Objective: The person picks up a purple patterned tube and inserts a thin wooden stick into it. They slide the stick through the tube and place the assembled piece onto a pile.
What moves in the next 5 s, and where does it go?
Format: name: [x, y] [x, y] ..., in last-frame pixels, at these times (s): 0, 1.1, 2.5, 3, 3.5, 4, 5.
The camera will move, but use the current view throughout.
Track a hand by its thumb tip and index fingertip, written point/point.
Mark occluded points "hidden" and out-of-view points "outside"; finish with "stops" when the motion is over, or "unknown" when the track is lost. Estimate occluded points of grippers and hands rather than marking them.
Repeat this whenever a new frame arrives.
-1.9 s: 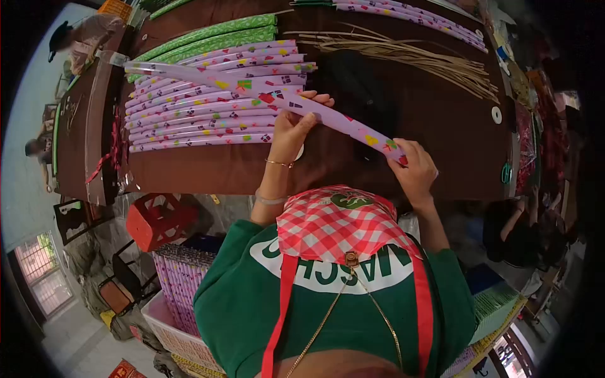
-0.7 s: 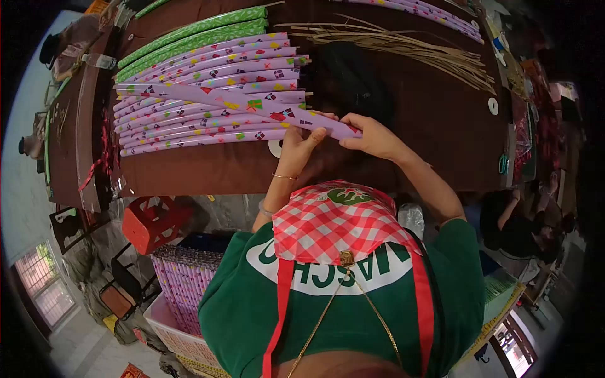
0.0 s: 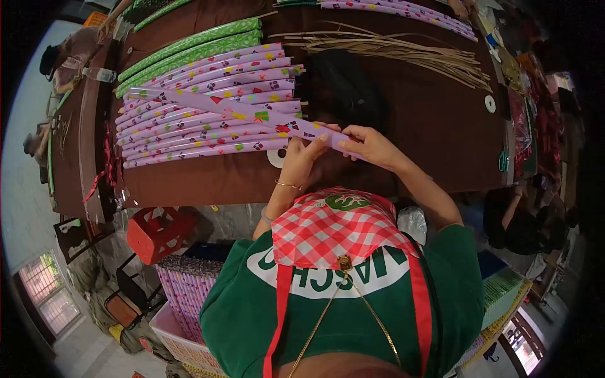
purple patterned tube: [274, 120] [282, 124] [279, 115] [301, 125] [302, 123] [311, 130] [324, 134]
left hand: [325, 135]/[327, 126] [323, 139]/[324, 128] [314, 127]/[321, 121] [312, 131]/[316, 125] [293, 120]/[299, 111] [291, 124]/[298, 113] [305, 125]/[311, 114]
right hand: [341, 143]/[339, 145] [339, 150]/[337, 148] [368, 168]/[362, 145] [353, 151]/[334, 135] [398, 130]/[395, 119] [365, 149]/[365, 139] [396, 181]/[383, 169]

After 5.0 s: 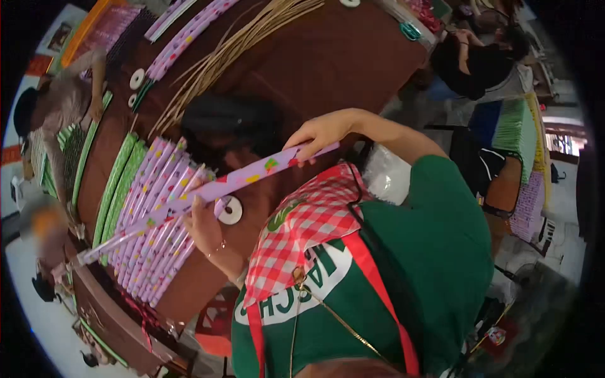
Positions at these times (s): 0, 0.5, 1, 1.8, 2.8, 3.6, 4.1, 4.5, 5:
purple patterned tube: [213, 190] [209, 185] [195, 190] [190, 204] [190, 210] [190, 212] [187, 209] [192, 205] [190, 199]
left hand: [196, 198]/[197, 183] [200, 186]/[199, 172] [209, 185]/[213, 173] [172, 220]/[170, 210] [159, 235]/[148, 228] [152, 249]/[152, 236] [149, 252]/[150, 236] [151, 249]/[149, 231] [149, 244]/[147, 225]
right hand: [302, 162]/[287, 161] [340, 163]/[306, 147] [305, 154]/[279, 117] [273, 174]/[259, 159] [286, 166]/[270, 153] [302, 157]/[286, 145] [308, 151]/[292, 139] [311, 144]/[296, 132] [311, 143]/[297, 129]

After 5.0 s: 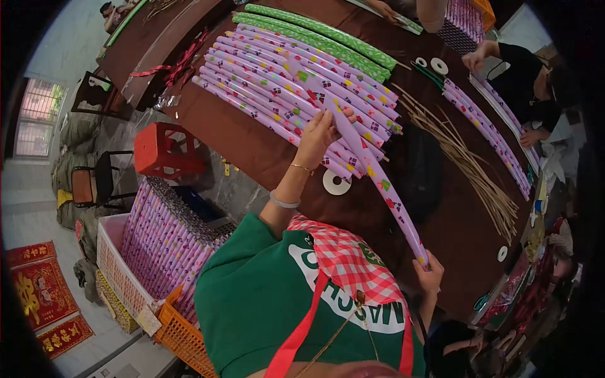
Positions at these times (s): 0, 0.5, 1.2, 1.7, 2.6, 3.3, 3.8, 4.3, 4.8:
purple patterned tube: [361, 151] [341, 145] [319, 56] [327, 59] stops
purple patterned tube: [494, 140] [494, 140] [494, 140] [494, 140] [487, 133] [487, 135] [508, 159] [544, 263] [440, 194]
left hand: [326, 110]/[344, 107] [295, 93]/[312, 93] [292, 110]/[282, 96] [342, 82]/[340, 68] [344, 87]/[341, 74] [345, 87]/[341, 75] [343, 88]/[340, 74] [395, 138]/[395, 115] [407, 166]/[419, 169]
right hand: [414, 262]/[424, 249] [403, 251]/[408, 237] [360, 94]/[363, 85] [429, 121]/[428, 119] [467, 122]/[474, 114] [466, 123]/[471, 116] [497, 143]/[501, 137] unknown

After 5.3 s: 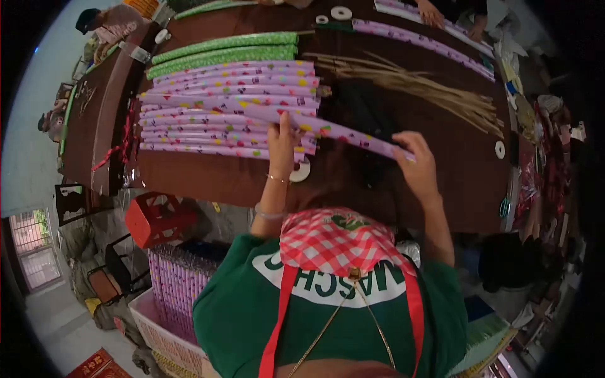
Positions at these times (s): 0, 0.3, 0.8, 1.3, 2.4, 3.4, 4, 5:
purple patterned tube: [279, 116] [298, 127] [302, 131] [351, 163] [354, 158] [372, 167] [368, 152] [345, 145]
left hand: [285, 114]/[287, 122] [278, 118]/[284, 122] [276, 122]/[280, 131] [290, 136]/[277, 122] [332, 153]/[330, 148] [338, 148]/[336, 147] [326, 145]/[325, 141] [312, 147]/[309, 139]
right hand: [397, 149]/[397, 140] [392, 148]/[386, 145] [373, 153]/[365, 161] [368, 181]/[366, 184] [343, 195]/[342, 177] [358, 196]/[354, 196] [379, 214]/[371, 189] [392, 216]/[385, 194]

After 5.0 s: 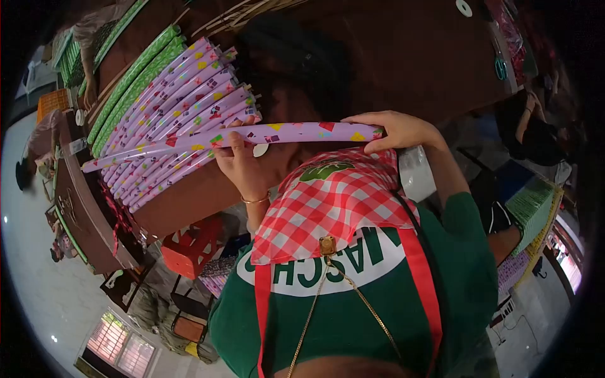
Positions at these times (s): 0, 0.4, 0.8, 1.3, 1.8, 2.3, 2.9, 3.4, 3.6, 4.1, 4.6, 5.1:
purple patterned tube: [227, 138] [223, 140] [235, 133] [242, 134] [234, 133] [234, 136] [233, 137] [232, 136] [231, 137] [228, 139] stops
left hand: [231, 134]/[226, 126] [234, 136]/[229, 130] [236, 128]/[238, 115] [255, 125]/[257, 127] [255, 126]/[260, 118] [256, 133]/[255, 126] [265, 132]/[251, 126] [264, 133]/[250, 124] [264, 134]/[250, 125] [255, 133]/[251, 125] [256, 133]/[246, 125] [258, 133]/[244, 125]
right hand: [366, 149]/[347, 125] [321, 130]/[315, 126] [321, 138]/[313, 139] [315, 137]/[313, 141] [323, 157]/[308, 139] [327, 135]/[315, 135] [317, 144]/[304, 139] [314, 143]/[303, 140] [313, 142]/[301, 138] [329, 135]/[306, 130] [337, 139]/[319, 131] [337, 140]/[317, 130]

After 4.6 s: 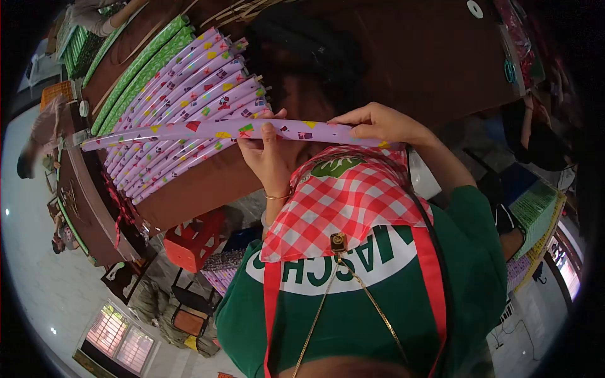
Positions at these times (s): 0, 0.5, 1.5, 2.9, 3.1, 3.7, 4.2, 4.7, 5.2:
purple patterned tube: [238, 129] [236, 129] [236, 131] [221, 124] [219, 128] [230, 124] [230, 120] [218, 128] [213, 127]
left hand: [268, 124]/[257, 116] [269, 124]/[256, 116] [269, 125]/[255, 117] [273, 123]/[258, 116] [272, 127]/[264, 113] [240, 128]/[250, 113] [252, 126]/[253, 109] [195, 142]/[198, 124] [199, 140]/[198, 122]
right hand: [351, 133]/[332, 124] [350, 134]/[330, 124] [335, 130]/[329, 126] [331, 126]/[321, 113] [336, 129]/[325, 115] [347, 125]/[339, 111] [352, 124]/[339, 109] [364, 125]/[352, 111] [364, 123]/[353, 110]

